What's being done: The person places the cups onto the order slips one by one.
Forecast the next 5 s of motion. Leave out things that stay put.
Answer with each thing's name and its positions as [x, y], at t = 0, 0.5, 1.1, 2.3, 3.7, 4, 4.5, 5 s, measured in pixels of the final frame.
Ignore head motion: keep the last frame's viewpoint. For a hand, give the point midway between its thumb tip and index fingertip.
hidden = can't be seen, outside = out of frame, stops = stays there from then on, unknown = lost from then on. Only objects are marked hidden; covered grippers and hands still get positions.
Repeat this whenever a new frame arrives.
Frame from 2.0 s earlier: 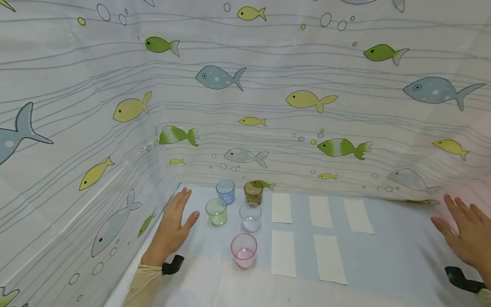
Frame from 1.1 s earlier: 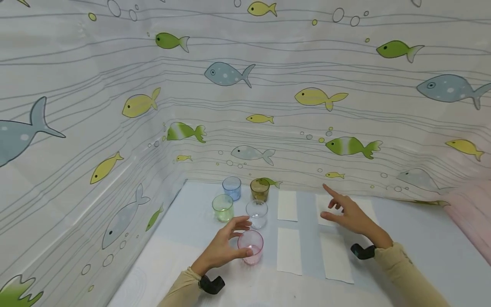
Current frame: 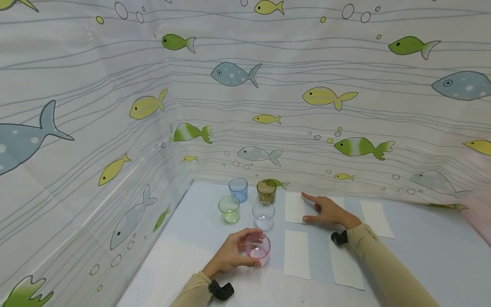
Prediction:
pink translucent cup: [258, 249] [258, 249] [259, 249] [271, 179] [297, 190] [298, 193] [299, 199] [298, 200]
left hand: [256, 249] [257, 249] [258, 248] [270, 178] [296, 187] [297, 191] [297, 197] [294, 199]

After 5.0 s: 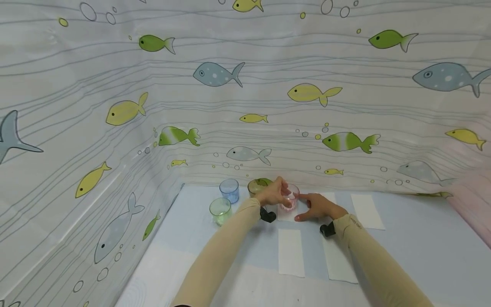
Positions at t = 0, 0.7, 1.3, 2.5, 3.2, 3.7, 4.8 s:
left hand: [285, 197] [284, 190] [271, 179] [254, 214] stops
right hand: [291, 208] [291, 209] [291, 209] [291, 209] [291, 209] [317, 202] [331, 211]

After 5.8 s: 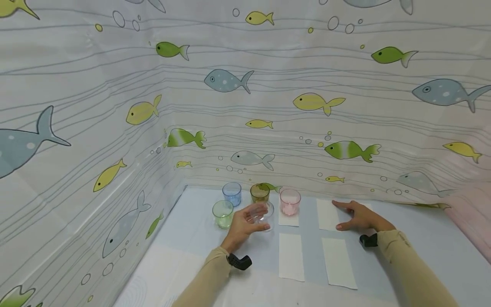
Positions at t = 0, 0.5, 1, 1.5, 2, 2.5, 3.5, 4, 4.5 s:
clear colorless cup: [262, 214] [284, 197] [313, 187] [332, 189] [334, 192] [332, 203] stops
left hand: [262, 216] [286, 199] [313, 187] [330, 188] [334, 194] [330, 201] [330, 205] [328, 200] [329, 190]

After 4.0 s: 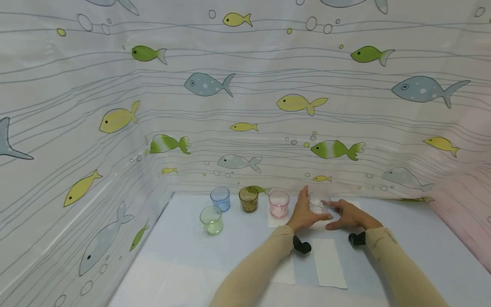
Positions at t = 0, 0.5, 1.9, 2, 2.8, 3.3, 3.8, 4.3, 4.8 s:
left hand: [316, 200] [315, 191] [212, 213] [213, 214] [212, 215] [213, 215] [212, 215] [208, 217] [209, 218]
right hand: [324, 217] [325, 217] [326, 217] [325, 218] [325, 215] [353, 212] [359, 218] stops

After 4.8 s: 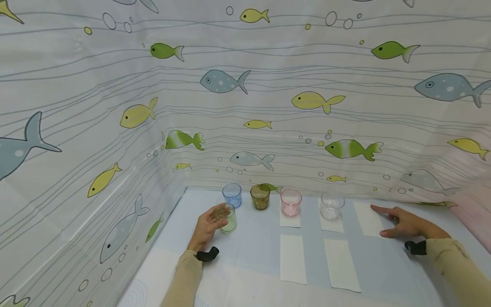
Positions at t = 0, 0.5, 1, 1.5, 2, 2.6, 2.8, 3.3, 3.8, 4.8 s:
green translucent cup: [226, 217] [225, 211] [233, 199] [264, 180] [305, 167] [337, 165] [345, 171] [368, 192] [380, 204] [377, 212]
left hand: [221, 214] [218, 207] [227, 196] [260, 175] [302, 164] [334, 161] [342, 166] [367, 188] [379, 200] [377, 207]

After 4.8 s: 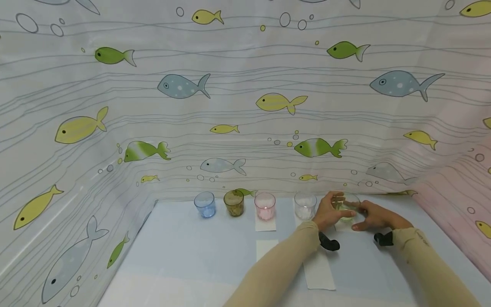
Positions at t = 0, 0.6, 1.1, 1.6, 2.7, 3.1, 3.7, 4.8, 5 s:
left hand: [346, 203] [344, 205] [342, 199] [290, 207] [191, 198] [197, 202] [199, 202] [204, 202] [210, 205]

